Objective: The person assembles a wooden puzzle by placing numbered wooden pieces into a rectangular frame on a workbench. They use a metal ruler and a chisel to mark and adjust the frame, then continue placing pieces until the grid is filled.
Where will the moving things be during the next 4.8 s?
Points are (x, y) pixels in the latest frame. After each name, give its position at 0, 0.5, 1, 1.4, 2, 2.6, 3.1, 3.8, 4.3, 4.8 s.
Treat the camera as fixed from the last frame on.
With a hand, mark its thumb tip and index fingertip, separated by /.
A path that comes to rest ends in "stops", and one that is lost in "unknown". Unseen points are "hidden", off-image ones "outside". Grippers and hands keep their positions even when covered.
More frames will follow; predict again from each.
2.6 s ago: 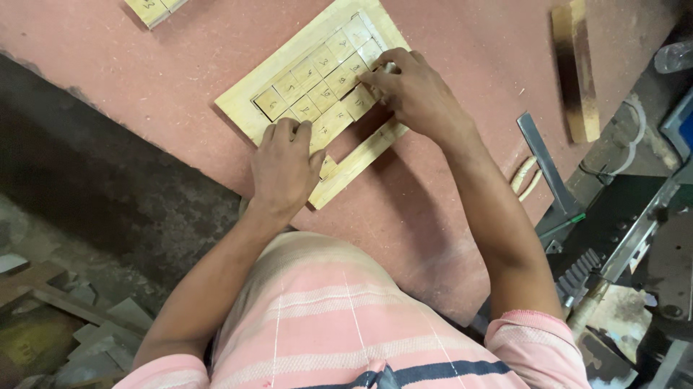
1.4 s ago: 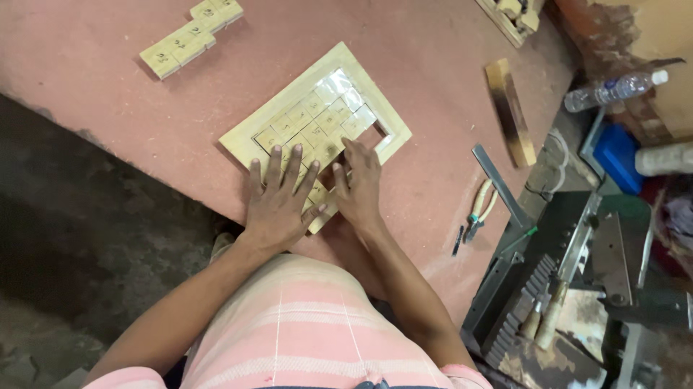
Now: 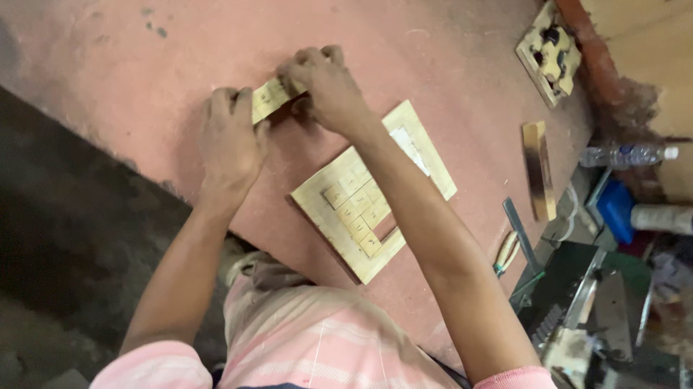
rectangular plywood puzzle frame: (374, 191) (374, 191) (374, 191) (374, 191) (374, 191) (374, 191) (374, 191) (374, 191) (374, 191) (386, 183)
row of wooden tiles numbered 20–24: (269, 98) (298, 106) (326, 135) (417, 216) (405, 216) (389, 211) (391, 209) (426, 249) stops
wooden tile numbered 19: hidden hidden hidden (423, 172) (407, 164) (410, 166) (413, 167) (415, 173) (416, 179) (430, 220)
left hand: (266, 126)/(251, 90) (258, 121)/(238, 84) (287, 146)/(276, 114) (378, 225)/(368, 199) (371, 231)/(366, 197) (359, 230)/(361, 211) (365, 246)/(361, 210) (366, 258)/(366, 215) (364, 262)/(365, 219) (354, 269)/(358, 231)
right hand: (306, 101)/(281, 71) (312, 83)/(275, 44) (332, 110)/(320, 100) (414, 196)/(398, 180) (384, 213)/(388, 171) (408, 173)/(414, 160) (412, 173)/(424, 157) (410, 180)/(422, 164) (408, 184)/(418, 172) (426, 224)/(444, 215)

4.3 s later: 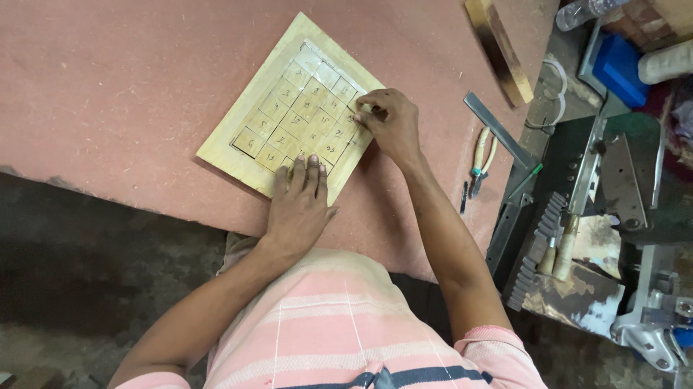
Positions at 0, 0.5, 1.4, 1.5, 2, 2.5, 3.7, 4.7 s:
rectangular plywood puzzle frame: (298, 111) (305, 115) (354, 154) stops
wooden tile numbered 19: (363, 107) (391, 141) (401, 184) (403, 182) (407, 182) (418, 182) (394, 121) (389, 124)
left hand: (334, 210)/(319, 166) (325, 220)/(316, 180) (327, 212)/(319, 172) (343, 205)/(341, 160) (366, 195)/(374, 147) (371, 230)/(379, 182) (342, 239)/(355, 221) (344, 236)/(355, 228)
right hand: (356, 115)/(362, 99) (386, 152)/(401, 136) (387, 206)/(403, 186) (387, 206)/(403, 187) (383, 212)/(402, 191) (397, 209)/(414, 192) (385, 139)/(391, 116) (384, 137)/(383, 127)

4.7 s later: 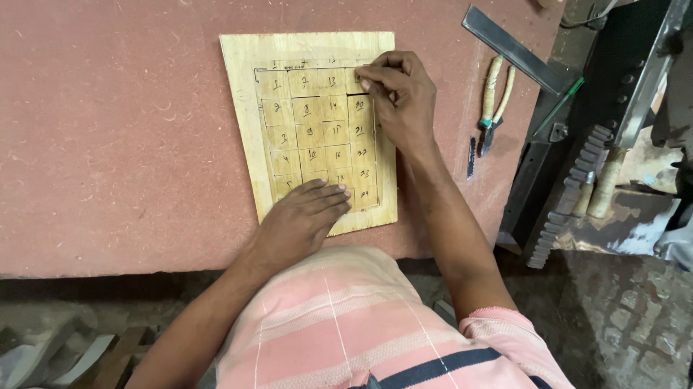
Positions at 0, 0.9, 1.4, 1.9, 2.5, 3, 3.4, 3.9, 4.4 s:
rectangular plywood puzzle frame: (316, 133) (313, 125) (308, 123) (308, 125) (309, 114) (372, 122) (364, 115) (368, 116) (369, 120)
left hand: (335, 218)/(346, 205) (267, 141)/(244, 94) (254, 138)/(239, 98) (246, 140)/(236, 107) (241, 120)/(235, 77) (298, 171)/(297, 136) (290, 201)/(281, 174) (308, 213)/(304, 193) (310, 217)/(308, 193)
right hand: (365, 81)/(360, 68) (377, 134)/(391, 102) (377, 137)/(385, 115) (375, 144)/(381, 121) (382, 120)/(387, 97) (451, 154)/(466, 132) (394, 194)/(412, 161) (409, 182)/(426, 156) (410, 187)/(430, 162)

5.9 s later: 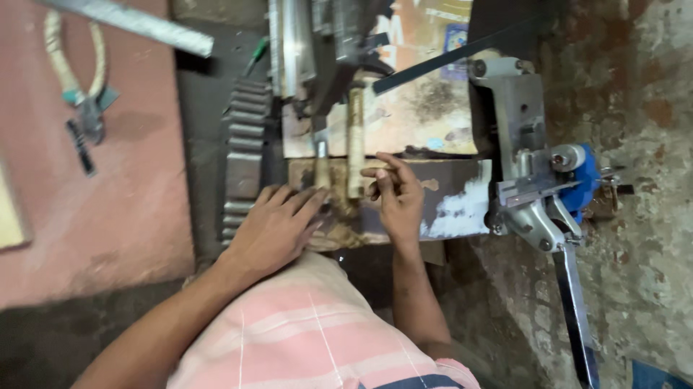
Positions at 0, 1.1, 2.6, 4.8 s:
long dark steel strip: (455, 56) (470, 49) (567, 11) outside
left hand: (315, 226)/(322, 191) (305, 215)/(303, 184) (248, 265)/(254, 236) (300, 42)/(303, 15)
right hand: (375, 171)/(376, 157) (375, 79)/(406, 72) (482, 78)/(473, 85) unknown

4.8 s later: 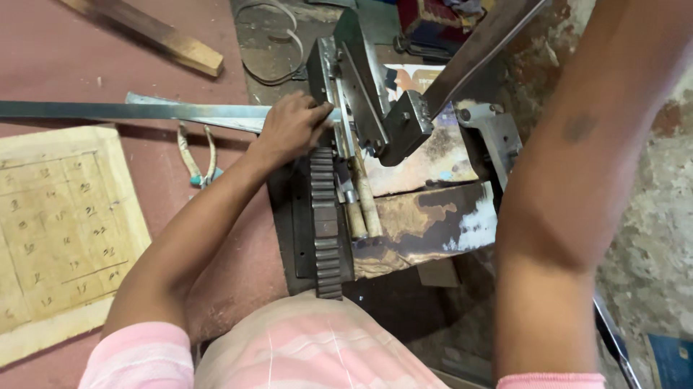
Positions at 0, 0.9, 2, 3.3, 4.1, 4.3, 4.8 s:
long dark steel strip: (141, 111) (185, 98) (125, 240) (147, 243) (34, 293) outside outside
metal cutter's long lever handle: hidden (454, 284) (465, 53) (453, 63) stops
wooden-handled hammer: (365, 194) (365, 194) (365, 194) (373, 254) (415, 234) (400, 229) (400, 229)
left hand: (337, 119)/(337, 101) (341, 109)/(337, 94) (317, 228)/(312, 204) (304, 236)/(306, 215) (205, 253)/(190, 225) (142, 267)/(130, 246) (88, 325)/(62, 312)

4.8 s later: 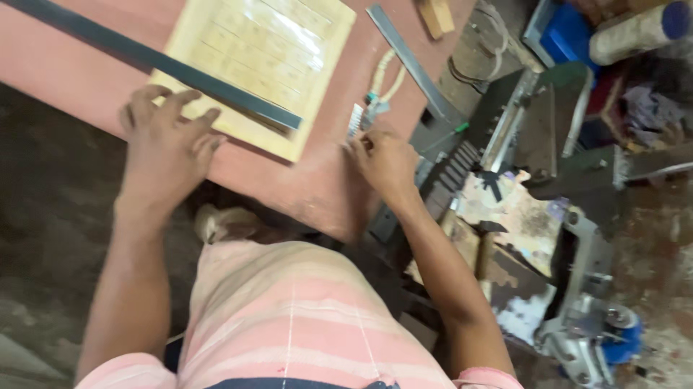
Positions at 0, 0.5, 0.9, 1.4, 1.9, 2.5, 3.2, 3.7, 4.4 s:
long dark steel strip: (119, 46) (50, 21) (76, 51) (104, 101) (104, 101) (104, 101) (104, 101) (63, 89) (107, 82)
small black saw blade piece: (355, 121) (359, 151) (345, 151) (350, 157) (325, 155) (280, 111) (280, 111) (274, 107) (344, 192)
left hand: (219, 143)/(217, 118) (173, 114)/(167, 63) (225, 128)/(209, 82) (255, 25)/outside (256, 4)/outside (240, 12)/(248, 10) (206, 8)/outside (192, 133)/(194, 102) (200, 103)/(207, 71)
right hand: (355, 146)/(364, 140) (360, 171)/(363, 164) (345, 168)/(343, 169) (348, 174)/(351, 170) (320, 149)/(325, 142) (315, 124)/(326, 112) (364, 148)/(372, 143) (278, 117)/(287, 119) (337, 190)/(342, 193)

